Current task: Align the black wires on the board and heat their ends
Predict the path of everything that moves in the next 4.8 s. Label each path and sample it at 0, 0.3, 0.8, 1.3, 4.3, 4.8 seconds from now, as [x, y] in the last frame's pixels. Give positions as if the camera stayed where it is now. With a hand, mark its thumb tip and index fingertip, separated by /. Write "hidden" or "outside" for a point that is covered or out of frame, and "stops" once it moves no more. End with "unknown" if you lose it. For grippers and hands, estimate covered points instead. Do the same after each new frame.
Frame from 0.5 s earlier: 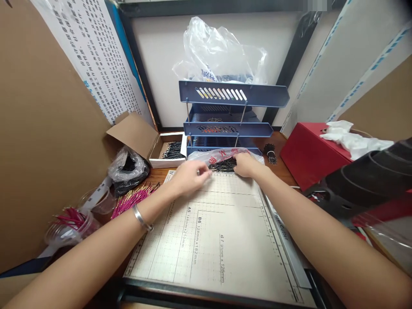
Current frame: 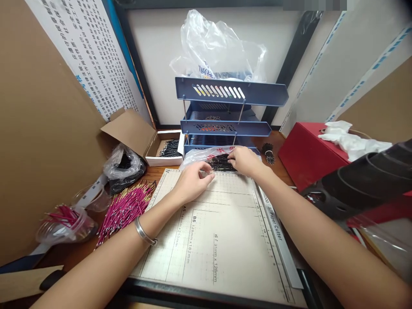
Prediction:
bunch of black wires: hidden hidden hidden [224, 164] [230, 200] [230, 200]
single black wire: hidden hidden hidden hidden [217, 180] [222, 186]
left hand: [213, 177]/[211, 174] [213, 176]/[211, 161] [212, 176]/[212, 167] [194, 162]/[196, 155] [219, 189]/[215, 186] [217, 187]/[219, 189]

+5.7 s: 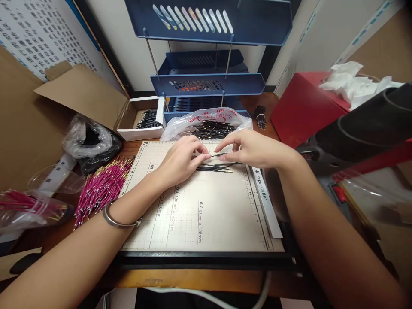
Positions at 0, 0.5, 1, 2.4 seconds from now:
single black wire: [213, 155] [221, 150] [221, 149] hidden
left hand: [208, 155]/[206, 158] [217, 150]/[219, 154] [214, 150]/[217, 151] [217, 168]/[219, 163]
right hand: [222, 157]/[215, 156] [228, 148]/[224, 154] [230, 148]/[226, 154] [236, 162]/[232, 167]

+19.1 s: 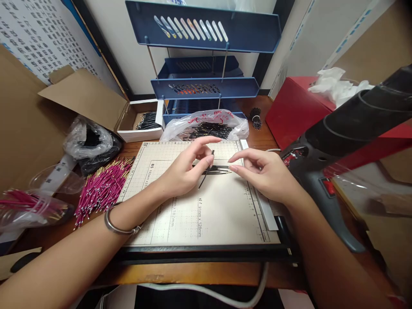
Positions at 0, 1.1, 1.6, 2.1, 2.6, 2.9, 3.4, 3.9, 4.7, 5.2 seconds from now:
single black wire: [207, 170] [227, 169] [229, 172] [229, 174] [232, 174] [232, 171] [230, 172] [229, 172] [222, 180] [220, 182]
left hand: [213, 158]/[221, 142] [226, 166]/[228, 173] [227, 172]/[227, 179] [223, 174]/[231, 178] [224, 176]/[233, 176] [223, 175]/[231, 172] [223, 173]/[231, 175] [223, 173]/[235, 175] [209, 150]/[210, 155] [214, 173]/[213, 175]
right hand: [230, 167]/[229, 166] [230, 168]/[217, 171] [230, 172]/[234, 183] [232, 174]/[241, 190] [235, 173]/[242, 189] [238, 169]/[243, 185] [237, 170]/[242, 185] [237, 171]/[243, 187] [237, 177]/[238, 185] [234, 179]/[232, 184]

